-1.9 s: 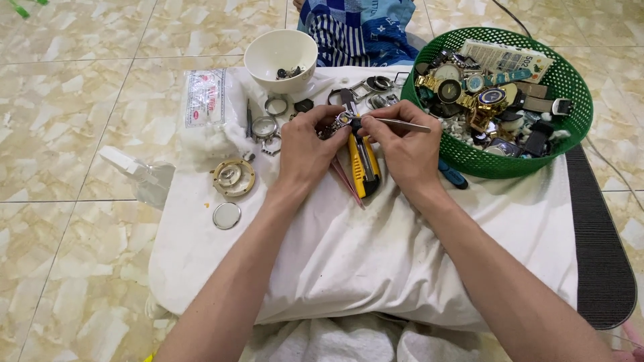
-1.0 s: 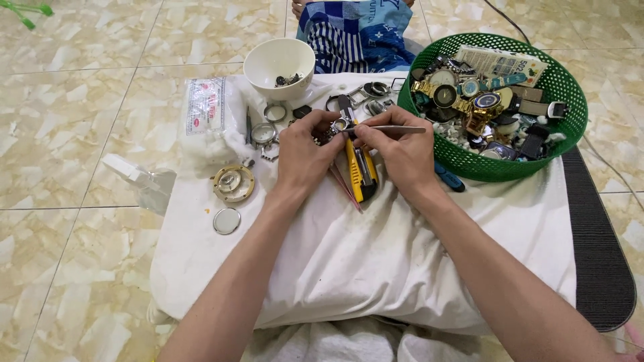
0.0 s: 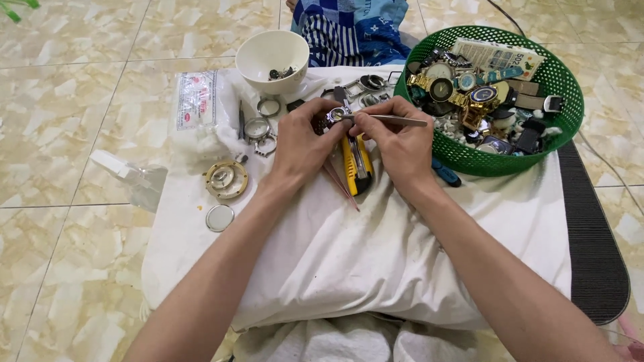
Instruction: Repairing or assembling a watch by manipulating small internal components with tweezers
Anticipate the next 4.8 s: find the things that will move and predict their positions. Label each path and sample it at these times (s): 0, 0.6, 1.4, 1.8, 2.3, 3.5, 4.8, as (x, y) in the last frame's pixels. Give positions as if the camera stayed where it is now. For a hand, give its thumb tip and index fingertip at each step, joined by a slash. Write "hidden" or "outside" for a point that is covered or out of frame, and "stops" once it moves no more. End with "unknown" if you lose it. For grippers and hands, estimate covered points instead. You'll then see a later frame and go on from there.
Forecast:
steel tweezers: (387, 119) (389, 117) (390, 116) (390, 116) (385, 120) (372, 135) (388, 126)
left hand: (348, 127)/(344, 107) (349, 122)/(342, 100) (347, 125)/(343, 99) (344, 126)/(341, 97) (343, 126)/(344, 98) (341, 126)/(341, 103) (336, 112)/(337, 90)
right hand: (356, 114)/(362, 116) (359, 111)/(365, 114) (361, 111)/(363, 116) (360, 115)/(365, 119) (361, 116)/(364, 121) (352, 125)/(357, 129) (361, 124)/(365, 124)

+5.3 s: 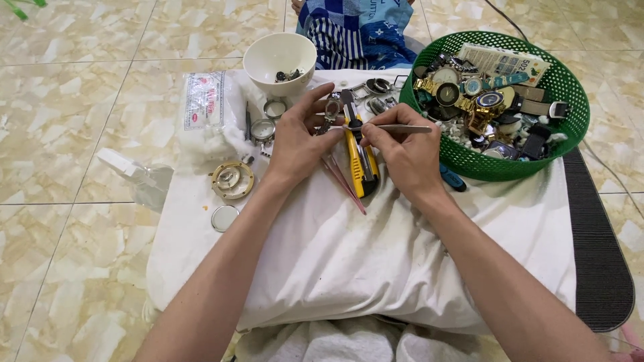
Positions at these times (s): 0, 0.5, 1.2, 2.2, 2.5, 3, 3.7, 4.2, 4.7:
small silver bracelet watch: (332, 109) (330, 110) (331, 109) (342, 118) stops
steel tweezers: (390, 128) (392, 128) (392, 126) (394, 120) (396, 116) (388, 120) (390, 120) stops
left hand: (339, 136)/(334, 85) (342, 132)/(335, 87) (345, 134)/(334, 87) (348, 127)/(345, 110) (353, 126)/(345, 110) (349, 123)/(342, 108) (347, 124)/(342, 104) (344, 127)/(346, 96) (346, 132)/(350, 101)
right hand: (365, 128)/(369, 126) (366, 124)/(370, 123) (365, 124)/(370, 127) (367, 117)/(372, 121) (367, 111)/(373, 115) (361, 114)/(366, 117) (361, 114)/(367, 117) (363, 119)/(369, 120) (366, 117)/(371, 121)

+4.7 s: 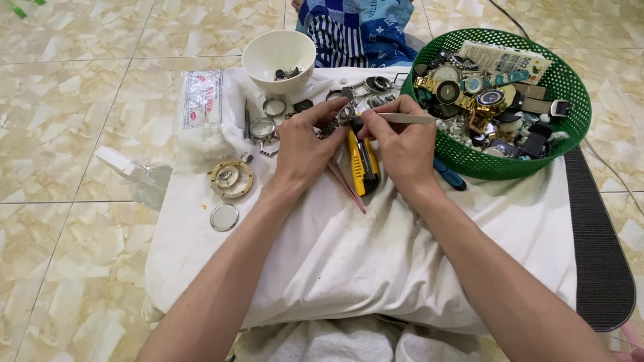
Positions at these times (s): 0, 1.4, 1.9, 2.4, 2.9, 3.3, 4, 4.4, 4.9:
small silver bracelet watch: (345, 115) (346, 114) (348, 116) (344, 118) (347, 115) (341, 114) (335, 105) stops
steel tweezers: (394, 118) (395, 117) (396, 118) (394, 124) (391, 123) (382, 130) (383, 128) (380, 131) (377, 134)
left hand: (347, 130)/(350, 98) (355, 130)/(346, 104) (350, 128)/(351, 104) (347, 126)/(352, 104) (349, 125)/(351, 106) (352, 120)/(349, 105) (349, 111)/(348, 94) (336, 102)/(338, 89) (327, 102)/(344, 94)
right hand: (366, 114)/(372, 118) (368, 111)/(374, 116) (367, 117)/(373, 122) (368, 121)/(375, 122) (365, 119)/(369, 118) (359, 119)/(362, 117) (362, 116)/(364, 116) (356, 120)/(357, 119) (351, 125)/(353, 126)

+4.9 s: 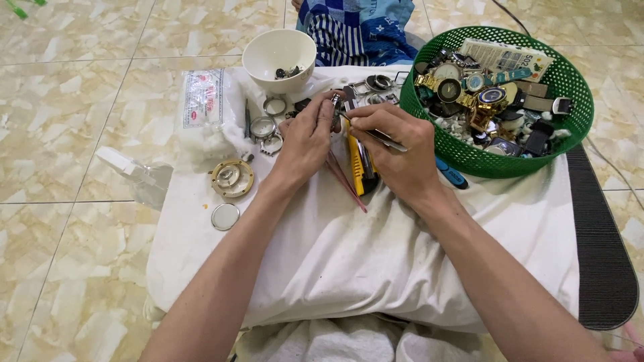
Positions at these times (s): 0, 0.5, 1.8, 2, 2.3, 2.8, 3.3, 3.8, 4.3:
small silver bracelet watch: (335, 102) (337, 102) (340, 103) (339, 103) (338, 100) (348, 102) (351, 103) (342, 103) (345, 107)
steel tweezers: (376, 134) (375, 137) (376, 135) (371, 144) (376, 135) (400, 110) (410, 98) (395, 114) (396, 115)
left hand: (327, 101)/(344, 93) (325, 101)/(345, 97) (331, 100)/(344, 100) (330, 101)/(345, 100) (332, 97)/(347, 92) (340, 99)/(354, 92) (346, 107)/(356, 92) (336, 97)/(352, 96) (362, 122)/(354, 91)
right hand: (350, 124)/(352, 125) (350, 124)/(350, 125) (355, 122)/(353, 125) (351, 133)/(349, 136) (350, 130)/(354, 129) (367, 110)/(373, 108) (383, 96)/(388, 97) (361, 109)/(367, 104) (365, 111)/(368, 106)

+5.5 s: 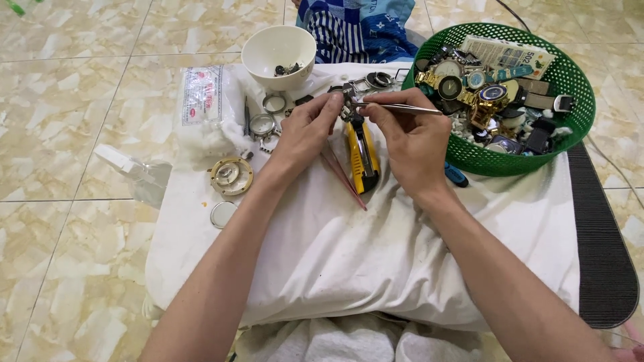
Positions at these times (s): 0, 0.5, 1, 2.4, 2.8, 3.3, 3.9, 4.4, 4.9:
small silver bracelet watch: (346, 104) (334, 104) (330, 111) (316, 109) (314, 108) (311, 110) stops
left hand: (339, 97)/(347, 119) (330, 92)/(342, 106) (351, 126)/(345, 101) (337, 102)/(343, 97) (336, 106)/(341, 92) (342, 108)/(338, 93) (343, 107)/(336, 92) stops
right hand: (366, 104)/(368, 102) (371, 101)/(374, 100) (372, 103)/(376, 103) (369, 100)/(373, 103) (372, 100)/(376, 100) (371, 104)/(375, 105) (373, 102)/(377, 101) (380, 97)/(382, 99) (379, 99)/(380, 101)

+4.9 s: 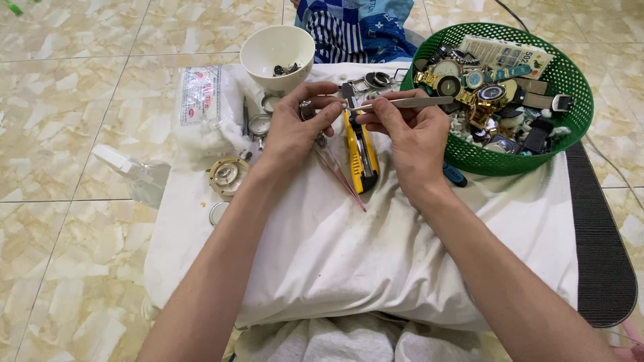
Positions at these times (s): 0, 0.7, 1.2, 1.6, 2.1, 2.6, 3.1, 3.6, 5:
small silver bracelet watch: (307, 109) (304, 111) (299, 108) (302, 109) (305, 111) (309, 110) (315, 103) (332, 102) (348, 104)
pink tweezers: (347, 185) (347, 185) (347, 185) (347, 185) (347, 185) (347, 185) (348, 189) (351, 193) (352, 203)
left hand: (344, 105)/(336, 88) (343, 107)/(335, 93) (338, 102)/(328, 88) (342, 102)/(330, 85) (345, 103)/(336, 87) (321, 121)/(317, 96) (305, 81)/(331, 76) (329, 109)/(341, 84) (344, 107)/(347, 94)

